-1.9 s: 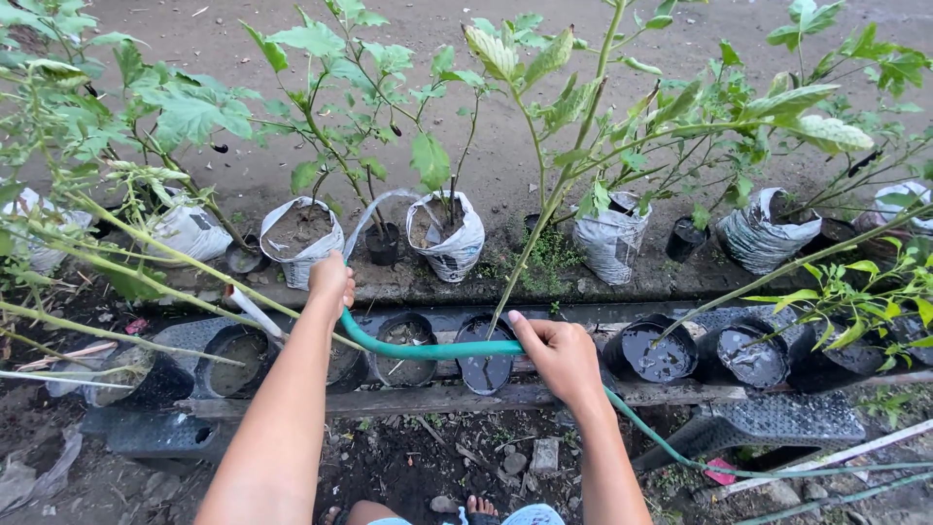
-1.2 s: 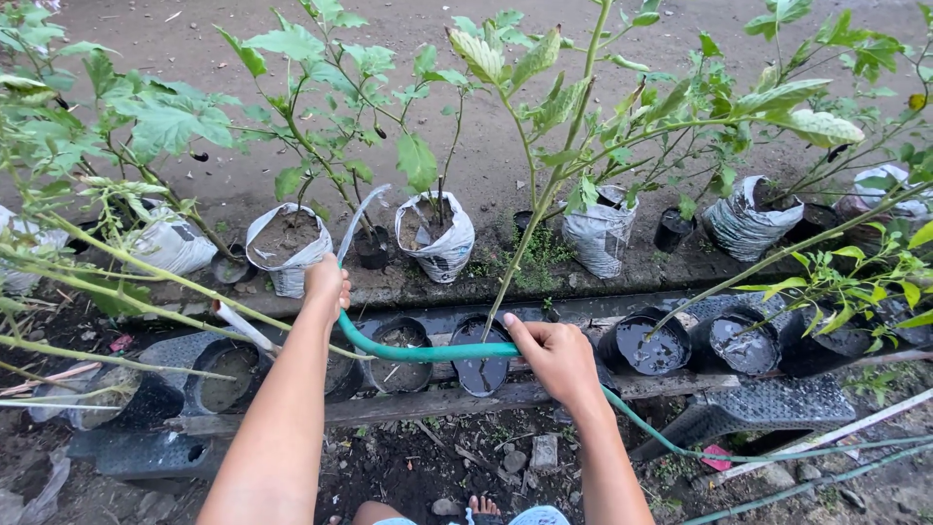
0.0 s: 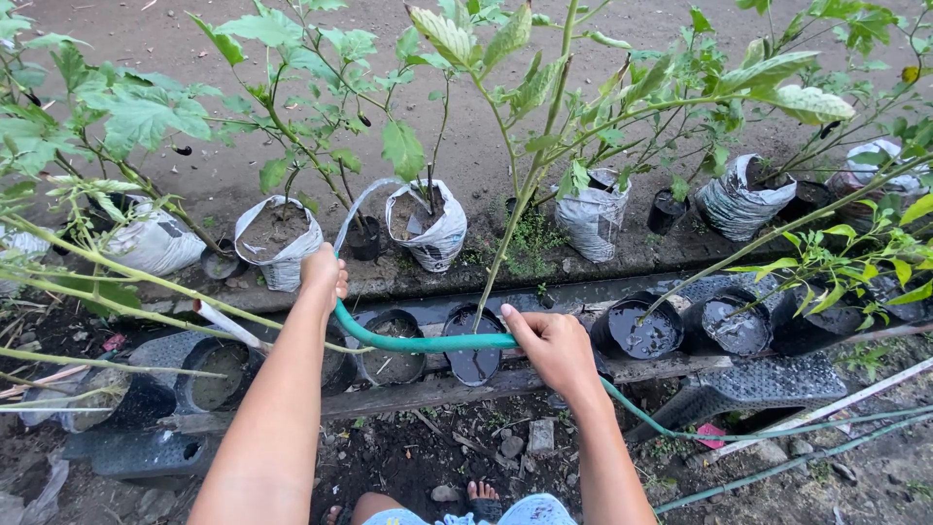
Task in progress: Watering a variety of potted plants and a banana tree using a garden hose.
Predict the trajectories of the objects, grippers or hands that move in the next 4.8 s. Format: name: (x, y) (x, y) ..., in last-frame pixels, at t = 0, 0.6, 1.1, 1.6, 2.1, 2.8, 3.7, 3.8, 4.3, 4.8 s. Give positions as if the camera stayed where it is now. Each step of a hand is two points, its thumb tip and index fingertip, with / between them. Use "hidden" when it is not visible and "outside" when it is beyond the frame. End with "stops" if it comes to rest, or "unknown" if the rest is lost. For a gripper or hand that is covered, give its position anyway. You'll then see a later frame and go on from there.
green garden hose: (423, 344) (421, 391) (419, 411) (423, 399) (425, 403) (432, 419) (407, 431) (396, 433) (364, 467) (295, 508)
left hand: (328, 245)/(338, 263) (355, 354)/(357, 368) (354, 387)/(359, 404) (360, 373)/(365, 385) (365, 381)/(370, 392) (372, 390)/(377, 404) (377, 367)/(374, 383) (374, 361)/(370, 378) (371, 355)/(366, 373) (322, 366)/(315, 384)
right hand: (506, 311)/(518, 336) (483, 332)/(500, 358) (471, 342)/(491, 365) (485, 333)/(504, 353) (486, 337)/(505, 358) (493, 347)/(523, 369) (471, 379)/(485, 410) (462, 394)/(475, 423) (424, 470)/(433, 510) (333, 524)/outside

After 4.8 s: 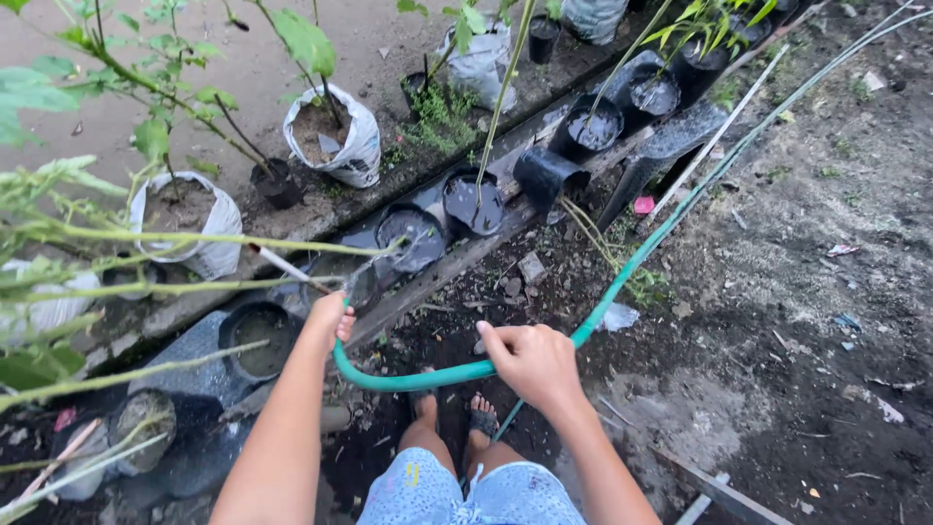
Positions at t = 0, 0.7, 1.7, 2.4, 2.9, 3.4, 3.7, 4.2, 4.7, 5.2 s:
green garden hose: (413, 382) (297, 451) (294, 451) (291, 438) (293, 436) (284, 443) (262, 464) (254, 475) (250, 480) (252, 488)
left hand: (343, 292)/(347, 310) (275, 316)/(276, 337) (274, 302)/(274, 323) (262, 288)/(263, 311) (263, 279)/(262, 302) (238, 308)/(242, 324) (215, 352)/(220, 365) (197, 366)/(205, 376) (186, 381)/(195, 392) (193, 401)/(199, 414)
right hand: (483, 328)/(491, 346) (337, 445)/(362, 470) (319, 478)/(350, 496) (330, 459)/(360, 475) (340, 459)/(372, 495) (320, 460)/(365, 490) (279, 481)/(320, 482) (272, 488)/(313, 486) (273, 480)/(314, 483) (270, 476)/(312, 471)

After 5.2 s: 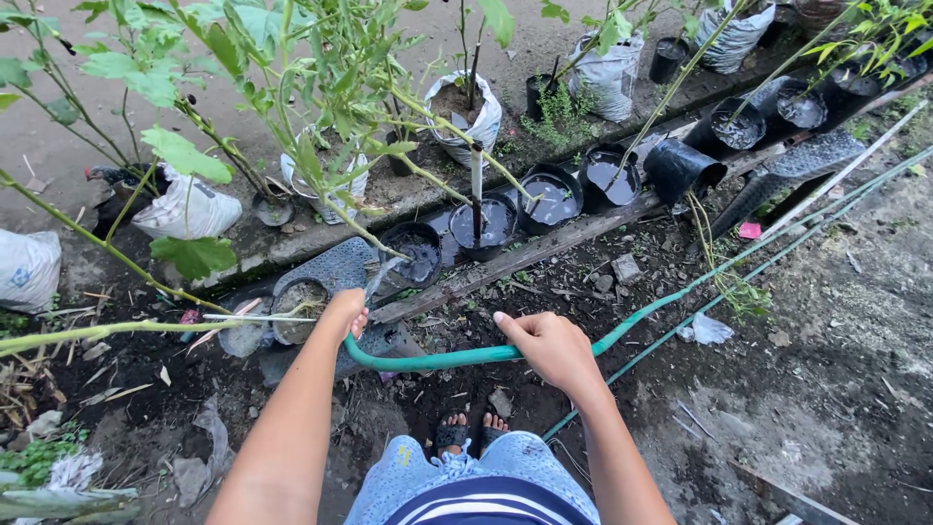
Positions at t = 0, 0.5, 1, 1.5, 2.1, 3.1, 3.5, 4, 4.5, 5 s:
green garden hose: (424, 362) (424, 369) (435, 374) (448, 380) (350, 420) (213, 476) (216, 464) (170, 452) (100, 465) (117, 465)
left hand: (360, 298)/(363, 310) (357, 297)/(362, 314) (368, 305)/(372, 320) (371, 304)/(376, 320) (292, 342)/(296, 359) (205, 373)/(203, 394) (212, 354)/(208, 373) (202, 328)/(198, 346) (190, 316)/(182, 334) (184, 326)/(177, 346)
right hand: (499, 319)/(511, 336) (496, 324)/(510, 340) (505, 326)/(520, 343) (513, 331)/(542, 361) (394, 373)/(420, 389) (198, 474)/(257, 493) (197, 476)/(248, 511) (123, 494)/(171, 502) outside outside

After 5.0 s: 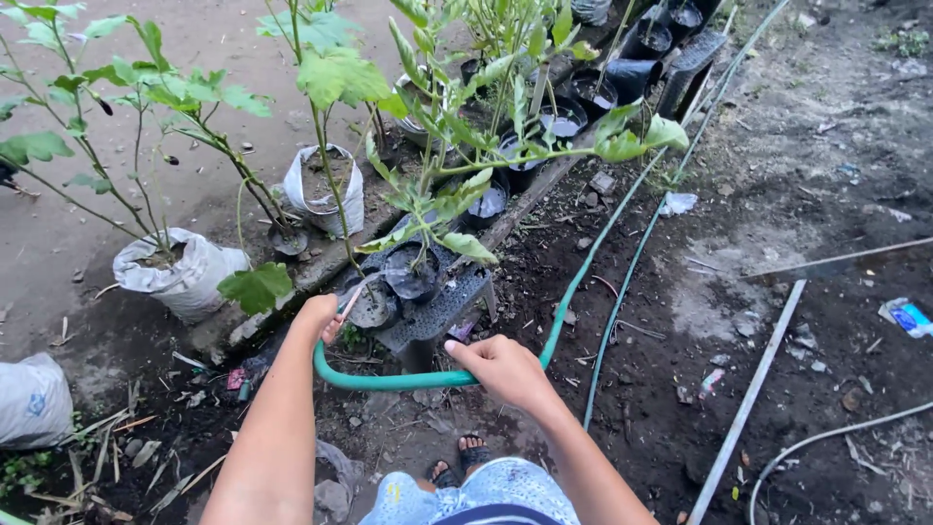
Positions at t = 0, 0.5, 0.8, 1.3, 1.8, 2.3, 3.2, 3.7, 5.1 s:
green garden hose: (386, 382) (380, 365) (354, 360) (316, 375) (313, 378) (308, 378) (311, 374) (315, 370) (251, 280)
left hand: (335, 300)/(338, 317) (341, 288)/(340, 303) (337, 282)/(335, 295) (299, 313)/(298, 326) (291, 326)/(290, 338) (284, 323)/(283, 337) (284, 318)/(284, 330) (286, 319)/(285, 331) (220, 204)/(229, 218)
right hand: (450, 348)/(470, 376) (437, 329)/(452, 364) (404, 324)/(423, 360) (350, 328)/(369, 360) (340, 328)/(359, 355) (338, 326)/(359, 354) (344, 326)/(367, 358) (347, 319)/(371, 353) (276, 227)/(297, 259)

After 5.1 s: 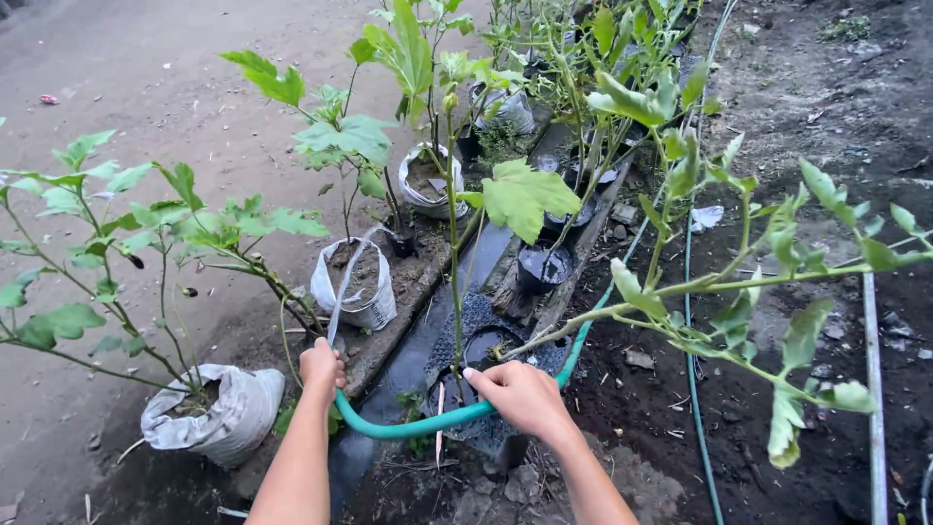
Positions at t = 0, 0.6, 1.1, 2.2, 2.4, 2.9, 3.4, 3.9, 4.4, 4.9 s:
green garden hose: (407, 430) (405, 395) (411, 394) (405, 418) (407, 423) (409, 427) (411, 433) stops
left hand: (323, 341)/(336, 355) (323, 320)/(335, 335) (320, 320)/(332, 333) (296, 360)/(312, 372) (293, 365)/(312, 378) (293, 372)/(310, 383) (296, 376)/(315, 390) (297, 379)/(314, 391) (292, 379)/(310, 390) (299, 393)/(314, 400)
right hand: (469, 375)/(490, 403) (461, 332)/(490, 364) (467, 333)/(493, 366) (468, 356)/(487, 378) (471, 360)/(491, 383) (475, 362)/(497, 387) stops

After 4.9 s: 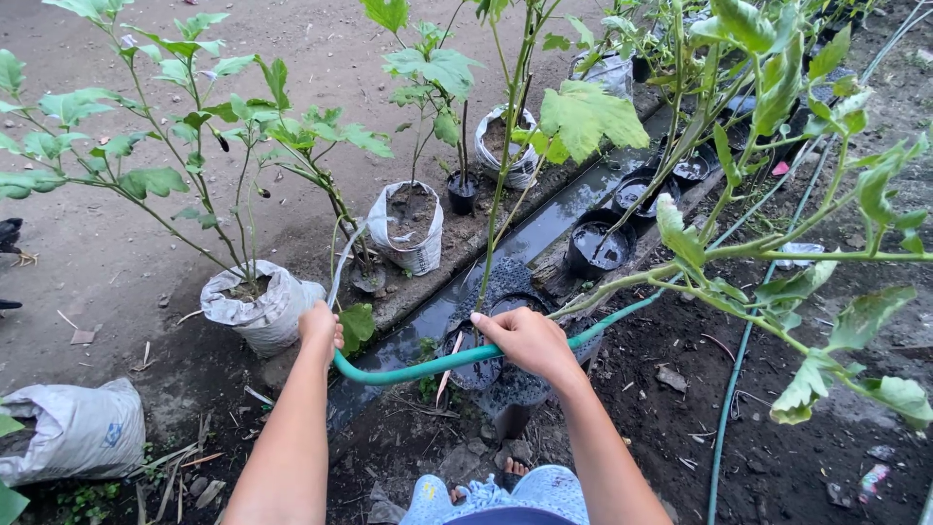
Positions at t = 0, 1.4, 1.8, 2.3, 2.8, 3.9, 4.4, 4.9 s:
green garden hose: (408, 373) (408, 370) (408, 370) (409, 375) (405, 400) (430, 483) (463, 484) (507, 482)
left hand: (322, 306)/(333, 317) (316, 293)/(330, 307) (318, 295)/(332, 308) (320, 299)/(332, 312) (307, 344)/(321, 355) (312, 411)/(329, 425) (331, 430)/(346, 440) (358, 442)/(376, 451)
right hand: (475, 319)/(492, 350) (473, 315)/(490, 345) (473, 315)/(488, 342) (475, 320)/(494, 352) (461, 336)/(486, 364) (494, 415)/(525, 441) (526, 406)/(556, 433) (573, 400)/(587, 411)

